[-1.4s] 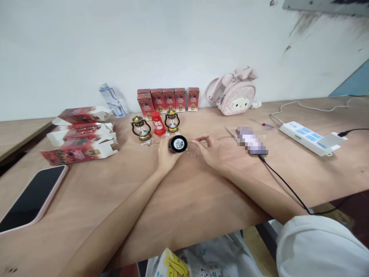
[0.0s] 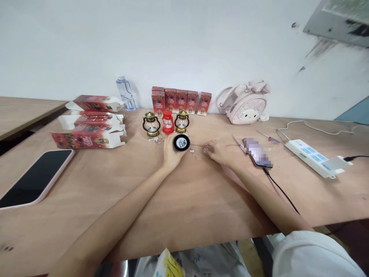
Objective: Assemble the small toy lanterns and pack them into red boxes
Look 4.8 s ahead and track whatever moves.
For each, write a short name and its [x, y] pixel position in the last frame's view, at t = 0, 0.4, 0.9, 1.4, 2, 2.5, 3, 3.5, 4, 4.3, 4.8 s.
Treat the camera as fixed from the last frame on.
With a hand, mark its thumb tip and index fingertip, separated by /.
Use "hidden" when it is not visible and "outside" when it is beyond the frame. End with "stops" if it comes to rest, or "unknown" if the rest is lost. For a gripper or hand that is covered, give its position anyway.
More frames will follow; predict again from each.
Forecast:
small toy lantern with round black base: [181, 142] [183, 144] [183, 145] [183, 144] [184, 145] [183, 145] [183, 144] [188, 150] [186, 147] stops
small white battery cover: hidden [207, 143] [189, 144] [188, 142] [186, 144] [185, 146] [183, 144] [188, 150] [186, 147] stops
left hand: [188, 146]/[181, 136] [188, 147]/[183, 137] [189, 147]/[185, 138] [189, 147]/[185, 138] [188, 147]/[185, 138] [188, 148]/[185, 139] [186, 146]/[184, 138] [190, 149]/[190, 143] [187, 148]/[188, 141] stops
right hand: [206, 150]/[201, 147] [205, 142]/[204, 140] [191, 147]/[187, 145] [191, 138]/[186, 140] [186, 140]/[183, 144] [185, 145]/[183, 147] [188, 152]/[180, 143] [192, 153]/[191, 144] [198, 146]/[197, 141] [192, 153]/[192, 150] [192, 152]/[192, 153]

